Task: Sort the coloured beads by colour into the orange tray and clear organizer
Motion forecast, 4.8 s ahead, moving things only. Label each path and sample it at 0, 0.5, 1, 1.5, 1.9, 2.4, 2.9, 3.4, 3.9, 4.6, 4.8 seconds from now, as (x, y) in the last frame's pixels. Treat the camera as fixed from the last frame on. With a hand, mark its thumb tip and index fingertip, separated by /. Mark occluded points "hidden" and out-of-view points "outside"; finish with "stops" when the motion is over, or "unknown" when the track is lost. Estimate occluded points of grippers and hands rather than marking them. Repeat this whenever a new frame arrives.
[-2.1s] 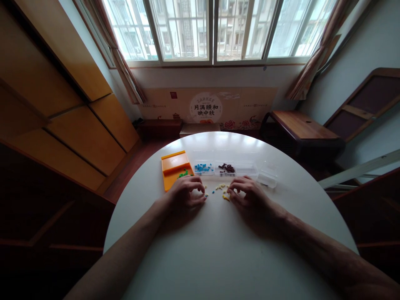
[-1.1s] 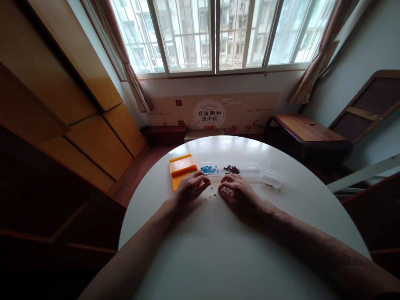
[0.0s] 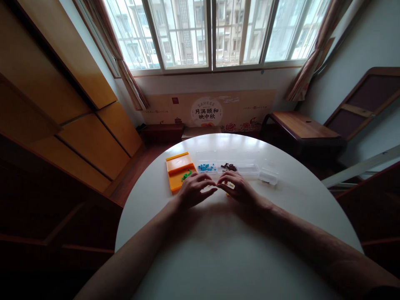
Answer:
small blue bead: (217, 188) (216, 185) (199, 169) hidden hidden hidden hidden hidden hidden hidden hidden
small yellow bead: hidden hidden hidden hidden hidden hidden (231, 184) (238, 170) (246, 164) hidden hidden
left hand: (217, 189)/(216, 185) (213, 184)/(212, 185) (199, 169)/(199, 171) (203, 175)/(203, 177) (211, 187)/(212, 189) (211, 193)/(212, 188) (211, 191)/(212, 188) (211, 190)/(212, 188) (211, 191)/(212, 189) stops
right hand: (219, 185)/(218, 186) (219, 184)/(219, 186) (220, 183)/(221, 187) (225, 178)/(225, 181) (232, 180)/(230, 183) (235, 184)/(234, 184) (232, 183)/(232, 184) (239, 170)/(239, 172) (247, 164)/(245, 167) (237, 182)/(235, 186) (238, 181)/(235, 185)

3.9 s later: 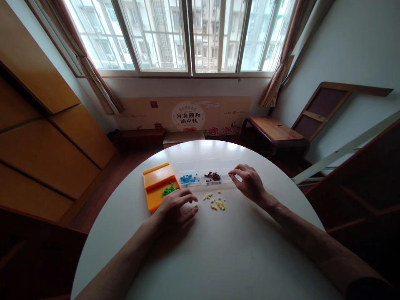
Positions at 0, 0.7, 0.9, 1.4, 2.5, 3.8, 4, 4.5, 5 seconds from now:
small yellow bead: hidden hidden hidden hidden (197, 207) (197, 207) (197, 207) (197, 207) (210, 207)
left hand: (195, 208)/(197, 204) (193, 209)/(197, 207) (194, 209)/(197, 207) (194, 209)/(197, 207) (182, 214)/(183, 217) (195, 209)/(197, 209) (191, 211)/(193, 207) (195, 207)/(195, 209) (210, 208)/(209, 209)
right hand: (231, 174)/(229, 176) (222, 194)/(220, 198) (223, 193)/(220, 196) (233, 179)/(225, 176) (226, 188)/(223, 189) (229, 179)/(227, 179) (230, 179)/(228, 176) (224, 189)/(222, 189) (215, 211)/(214, 207)

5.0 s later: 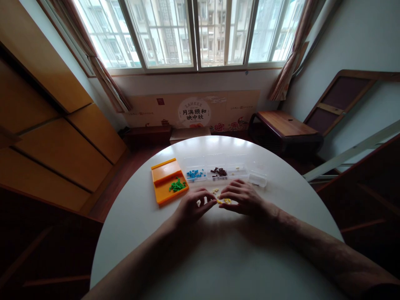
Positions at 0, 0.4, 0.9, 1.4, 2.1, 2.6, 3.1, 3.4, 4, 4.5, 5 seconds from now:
small yellow bead: (216, 201) (220, 202) (220, 202) (233, 175) hidden hidden hidden hidden hidden hidden hidden
small yellow bead: hidden hidden hidden (199, 194) (210, 199) (218, 199) (234, 172) hidden hidden hidden hidden
left hand: (216, 202)/(215, 203) (219, 205)/(218, 206) (219, 205)/(219, 205) (197, 207)/(197, 205) (209, 200)/(208, 202) (219, 201)/(219, 203) (198, 191)/(198, 188) (198, 191)/(199, 189) (199, 194)/(201, 195) (195, 193)/(196, 196) (218, 203)/(217, 205)
right hand: (221, 206)/(219, 201) (221, 206)/(221, 205) (223, 203)/(222, 204) (235, 175)/(234, 176) (224, 195)/(221, 191) (220, 202)/(219, 202) (236, 175)/(233, 174) (237, 174)/(235, 173) (234, 178)/(232, 179) (233, 181)/(230, 182) (220, 209)/(220, 203)

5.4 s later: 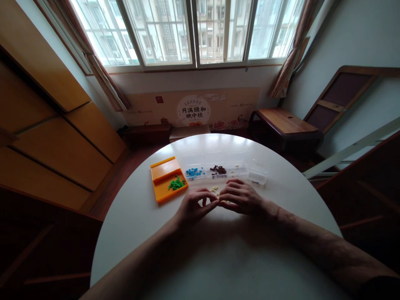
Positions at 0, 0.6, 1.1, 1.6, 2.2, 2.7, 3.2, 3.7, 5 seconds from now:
left hand: (219, 203)/(218, 204) (209, 197)/(211, 199) (206, 197)/(208, 196) (208, 195)/(209, 192) (208, 191)/(208, 193) (212, 188)/(213, 191) (218, 192)/(217, 194) (214, 190)/(216, 187) (212, 190)/(215, 190)
right hand: (220, 204)/(219, 202) (225, 198)/(223, 197) (230, 183)/(228, 183) (237, 169)/(237, 170) (234, 174)/(233, 176) (225, 190)/(224, 188) (223, 194)/(222, 195) (238, 168)/(236, 168) (226, 190)/(223, 193)

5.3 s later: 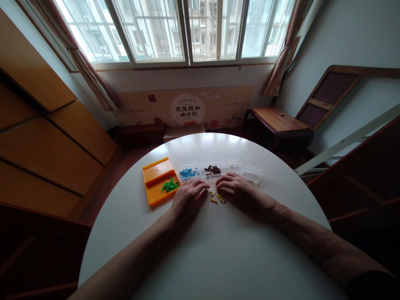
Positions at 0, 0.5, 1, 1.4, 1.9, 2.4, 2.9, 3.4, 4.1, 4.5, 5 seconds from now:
left hand: (206, 191)/(209, 190) (206, 190)/(208, 190) (206, 190)/(206, 192) (205, 191)/(205, 193) (211, 194)/(211, 195) (205, 192)/(204, 194) (208, 192)/(210, 194) (213, 197)/(213, 196) (206, 192)/(209, 190) (209, 194)/(213, 192) (209, 196)/(212, 197)
right hand: (219, 191)/(218, 194) (221, 189)/(219, 192) (232, 171)/(227, 167) (221, 189)/(216, 187) (216, 196)/(215, 196) (230, 170)/(230, 170) (219, 192)/(218, 190) (217, 198)/(217, 197) (233, 170)/(231, 166) (228, 177)/(225, 176) (224, 183)/(221, 183)

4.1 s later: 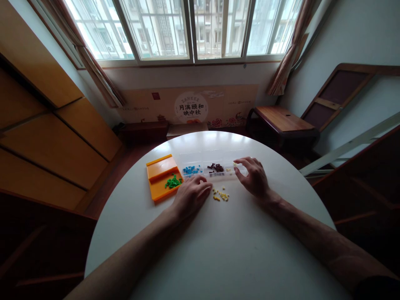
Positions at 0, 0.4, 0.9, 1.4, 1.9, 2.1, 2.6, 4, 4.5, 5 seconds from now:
left hand: (209, 189)/(212, 187) (212, 190)/(216, 189) (212, 192)/(215, 194) (212, 194)/(216, 193) (212, 195)/(215, 196) (213, 195)/(213, 194) (219, 194)/(218, 193) (211, 192)/(211, 193) (211, 193)/(212, 193) (213, 197)/(215, 196)
right hand: (236, 168)/(234, 163) (231, 175)/(228, 173) (227, 180)/(224, 180) (227, 182)/(223, 181) (226, 183)/(223, 182) (223, 187)/(222, 186) (219, 195)/(220, 194) (233, 172)/(232, 171) (230, 194)/(229, 195) (233, 172)/(231, 174)

